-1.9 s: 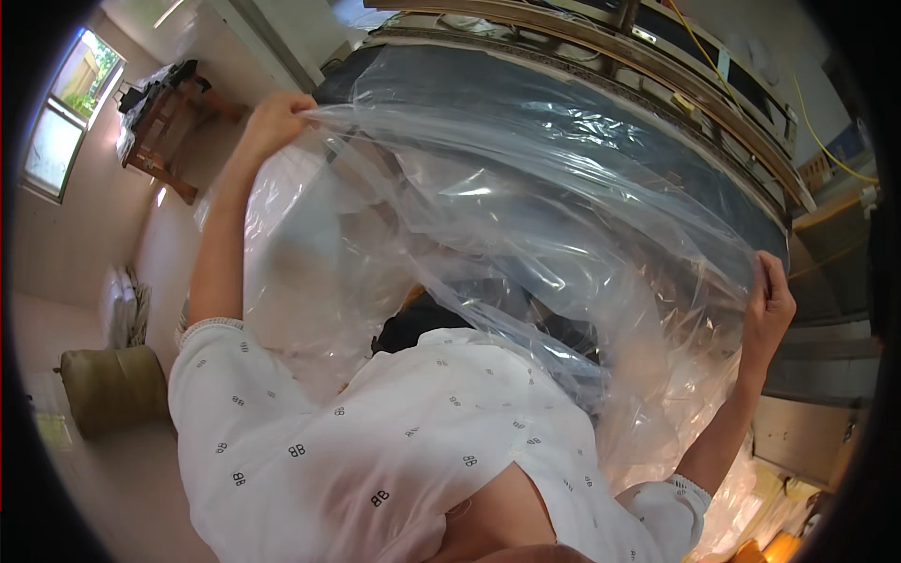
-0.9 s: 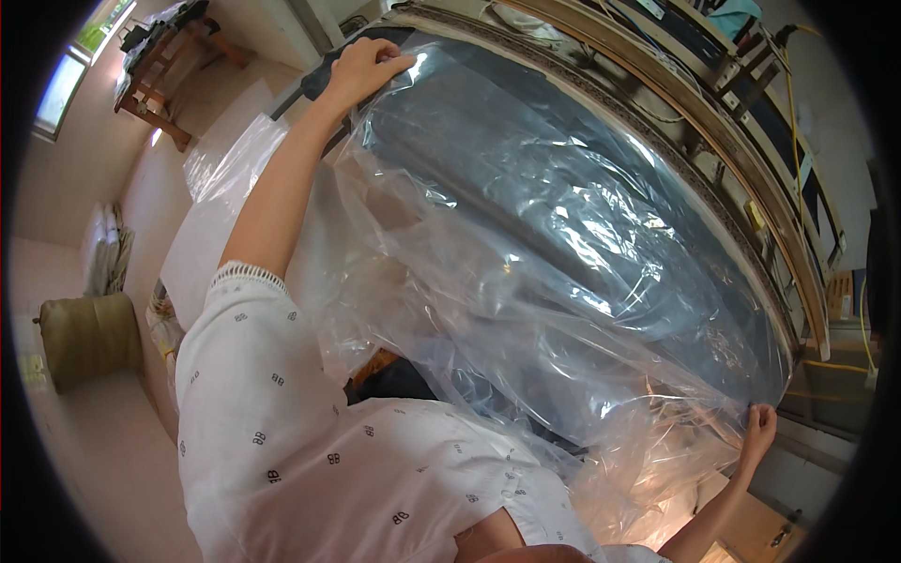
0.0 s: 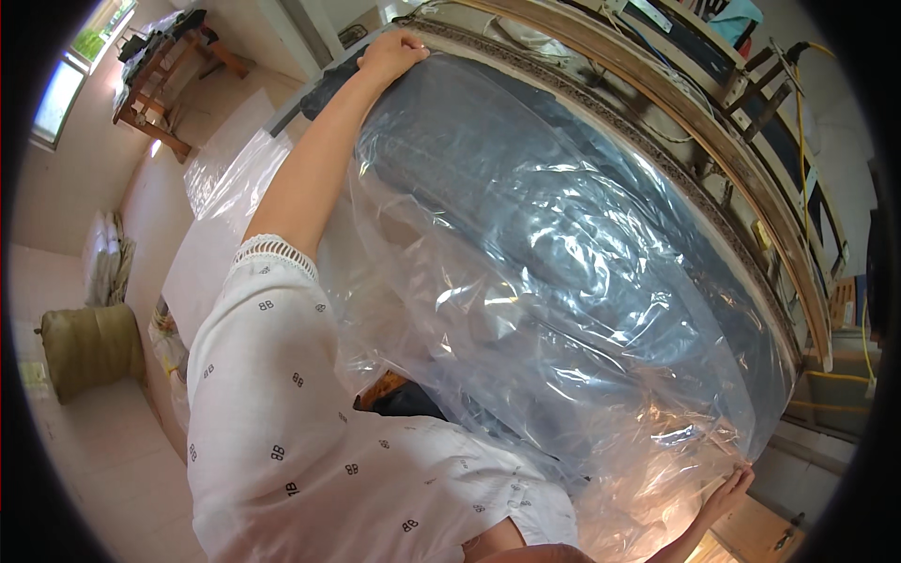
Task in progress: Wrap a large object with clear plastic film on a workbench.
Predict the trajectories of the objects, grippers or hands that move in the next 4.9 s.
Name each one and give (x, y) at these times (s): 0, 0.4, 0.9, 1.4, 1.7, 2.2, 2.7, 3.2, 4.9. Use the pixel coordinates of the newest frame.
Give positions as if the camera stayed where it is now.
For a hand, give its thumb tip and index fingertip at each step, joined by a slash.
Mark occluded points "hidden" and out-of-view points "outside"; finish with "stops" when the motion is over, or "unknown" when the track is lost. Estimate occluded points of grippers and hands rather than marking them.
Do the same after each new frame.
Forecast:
clear plastic film sheet: (535, 289) (537, 287) (542, 284) (555, 318) (622, 373) (617, 365) (640, 370) (616, 329) (654, 377)
left hand: (425, 54)/(415, 47) (408, 16)/(404, 15) (379, 3)/(379, 2) (391, 25)/(391, 24) (352, 24)/(347, 23) (245, 53)/(248, 53) (229, 77)/(237, 75) (368, 20)/(364, 22) (454, 2)/outside
right hand: (741, 472)/(740, 469) (742, 475)/(739, 471) (724, 491)/(725, 486) (704, 518)/(704, 513) (764, 467)/(762, 466) (768, 373)/(770, 372) (827, 381)/(826, 379) (795, 361)/(796, 357) (783, 429)/(773, 438)

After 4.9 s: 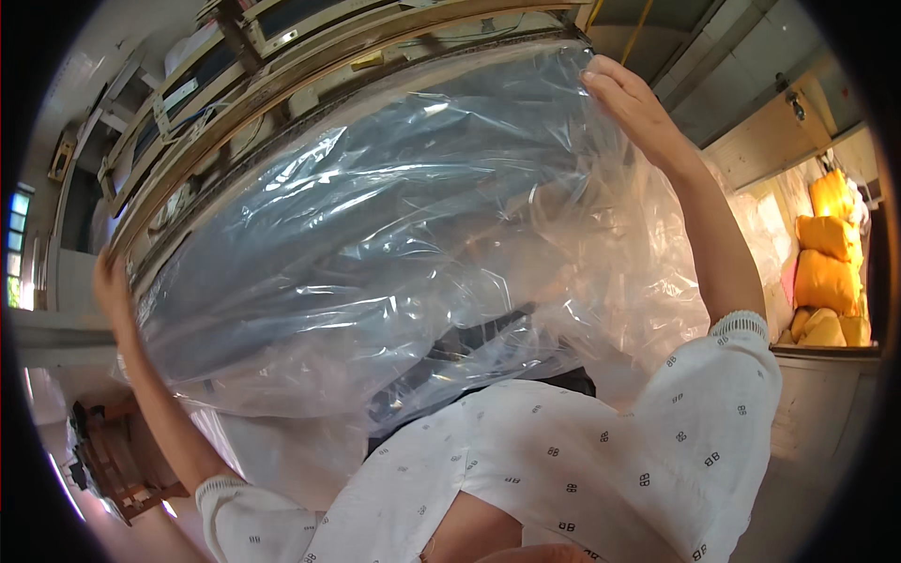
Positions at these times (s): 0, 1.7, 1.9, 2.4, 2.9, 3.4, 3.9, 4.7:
clear plastic film sheet: (415, 246) (514, 271) (494, 264) (373, 304) (327, 345) (400, 295) (470, 319) (450, 269)
left hand: (120, 260)/(106, 250) (149, 300)/(148, 308) (145, 345)/(146, 347) (152, 292)/(152, 292) (147, 281)/(150, 284) (149, 278)/(148, 280) (146, 284)/(146, 287) (140, 341)/(138, 346)
right hand: (592, 81)/(602, 98) (769, 64)/(761, 55) (620, 91)/(618, 82) (628, 62)/(626, 60) (366, 361)/(351, 336) (506, 294)/(492, 249) (780, 252)/(780, 238) (582, 80)/(594, 71)

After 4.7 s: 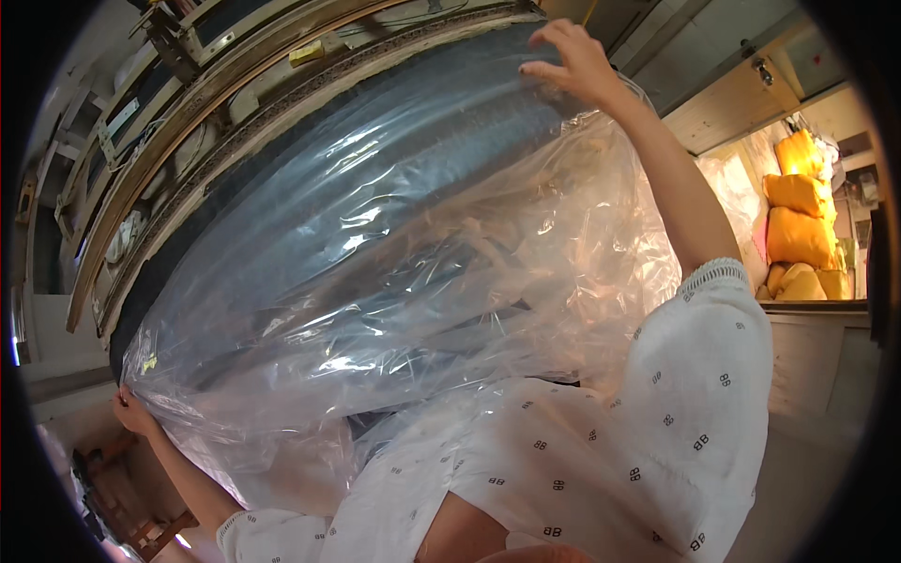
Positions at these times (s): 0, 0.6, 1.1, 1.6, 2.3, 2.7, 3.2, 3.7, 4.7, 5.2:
clear plastic film sheet: (415, 260) (396, 276) (342, 294) (356, 248) (364, 236) (352, 231) (402, 277) (485, 307) (434, 253) (438, 251)
long wooden heat sealer bar: (211, 91) (211, 91) (211, 91) (211, 91) (257, 108) (183, 126) stops
left hand: (121, 386)/(121, 391) (128, 479)/(125, 472) (90, 415)/(88, 409) (99, 318)/(100, 315) (94, 343)/(97, 342) (85, 357)/(88, 357) (297, 144)/(265, 114) (141, 373)/(142, 370) (132, 376)/(141, 386) (128, 398)/(136, 403)
right hand: (536, 53)/(548, 42) (479, 47)/(480, 42) outside (512, 9)/(513, 6) outside/(536, 4) (524, 25)/(532, 25) (535, 89)/(551, 97) (637, 218)/(636, 212) (560, 64)/(563, 42) (560, 60)/(564, 46)

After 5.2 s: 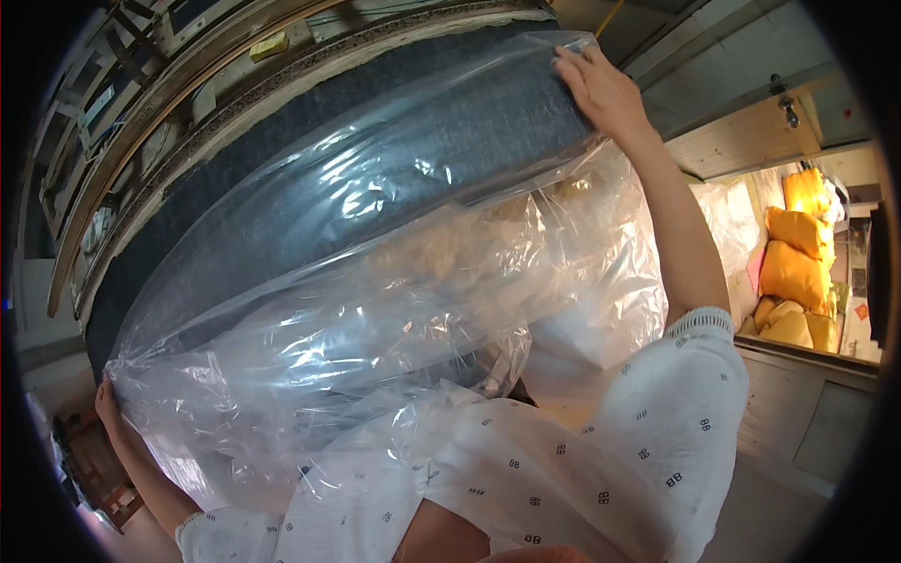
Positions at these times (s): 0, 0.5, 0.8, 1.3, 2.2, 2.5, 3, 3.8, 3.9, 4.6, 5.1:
clear plastic film sheet: (401, 267) (311, 343) (327, 336) (299, 352) (323, 308) (327, 307) (320, 319) (293, 290) (299, 280) (313, 253) (313, 250)
long wooden heat sealer bar: (176, 84) (176, 84) (176, 84) (176, 84) (176, 84) (176, 84) (176, 84) (176, 84) (176, 84) (177, 126) (199, 68)
left hand: (104, 373)/(112, 378) (107, 326)/(109, 323) (101, 307)/(106, 305) (107, 301)/(106, 295) (108, 359)/(108, 357) (107, 357)/(107, 354) (102, 398)/(98, 390) (92, 321)/(93, 316) (95, 305)/(96, 301) (96, 268)/(98, 274) (91, 274)/(95, 272)
right hand: (562, 71)/(572, 54) (604, 59)/(600, 52) (453, 26)/(453, 10) (377, 390)/(375, 380) (436, 157)/(436, 130) (471, 100)/(492, 83) (424, 72)/(437, 68) outside outside (488, 5)/(514, 1) outside

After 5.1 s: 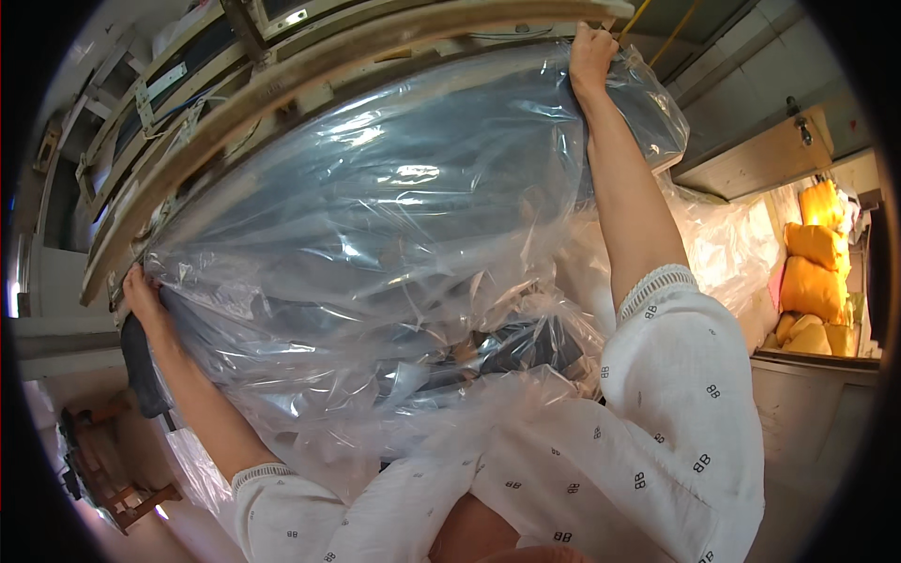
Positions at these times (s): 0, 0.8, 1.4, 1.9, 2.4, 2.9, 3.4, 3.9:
clear plastic film sheet: (415, 253) (431, 361) (544, 335) (546, 263) (493, 281) (399, 341) (394, 313) (294, 393)
left hand: (133, 264)/(137, 263) (185, 529)/(180, 530) (534, 193)/(539, 169) (358, 177)/(354, 164) (125, 395)/(121, 397) (113, 338)/(116, 339) (109, 324)/(110, 324) (118, 310)/(119, 311)
right hand: (579, 27)/(588, 36) (493, 214)/(492, 205) (558, 236)/(552, 195) (579, 149)/(557, 139) (632, 128)/(643, 114) (627, 62)/(637, 60) (301, 424)/(274, 405) (295, 517)/(238, 486)

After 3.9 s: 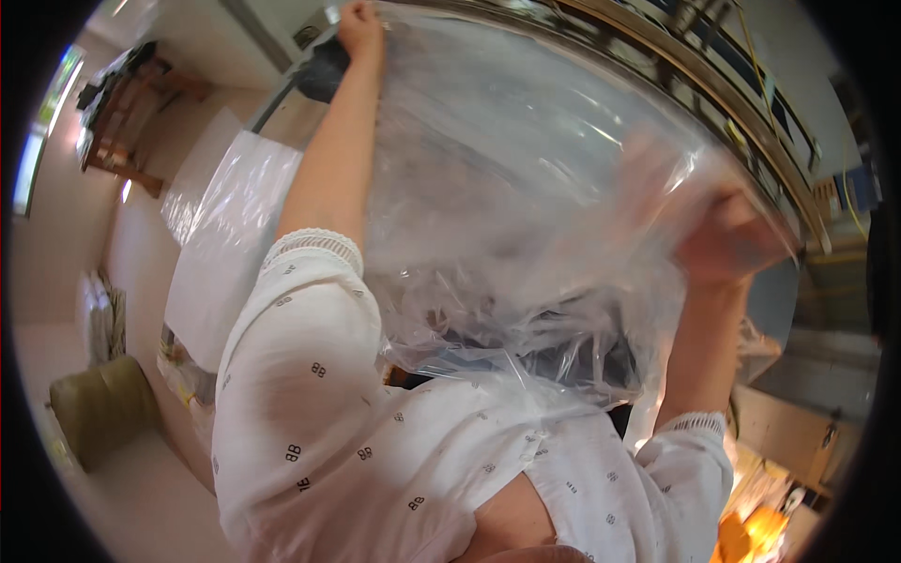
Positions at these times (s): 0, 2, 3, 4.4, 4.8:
clear plastic film sheet: (521, 211) (581, 282) (504, 265) (574, 240) (582, 213)
left hand: (373, 5)/(367, 8) (292, 42)/(283, 43) (220, 48)/(224, 44) outside/(368, 2) outside/(422, 1)
right hand: (756, 260)/(659, 201) (795, 332)/(805, 338) (832, 283)/(831, 279) (819, 267)/(821, 268) (797, 258)/(797, 259)

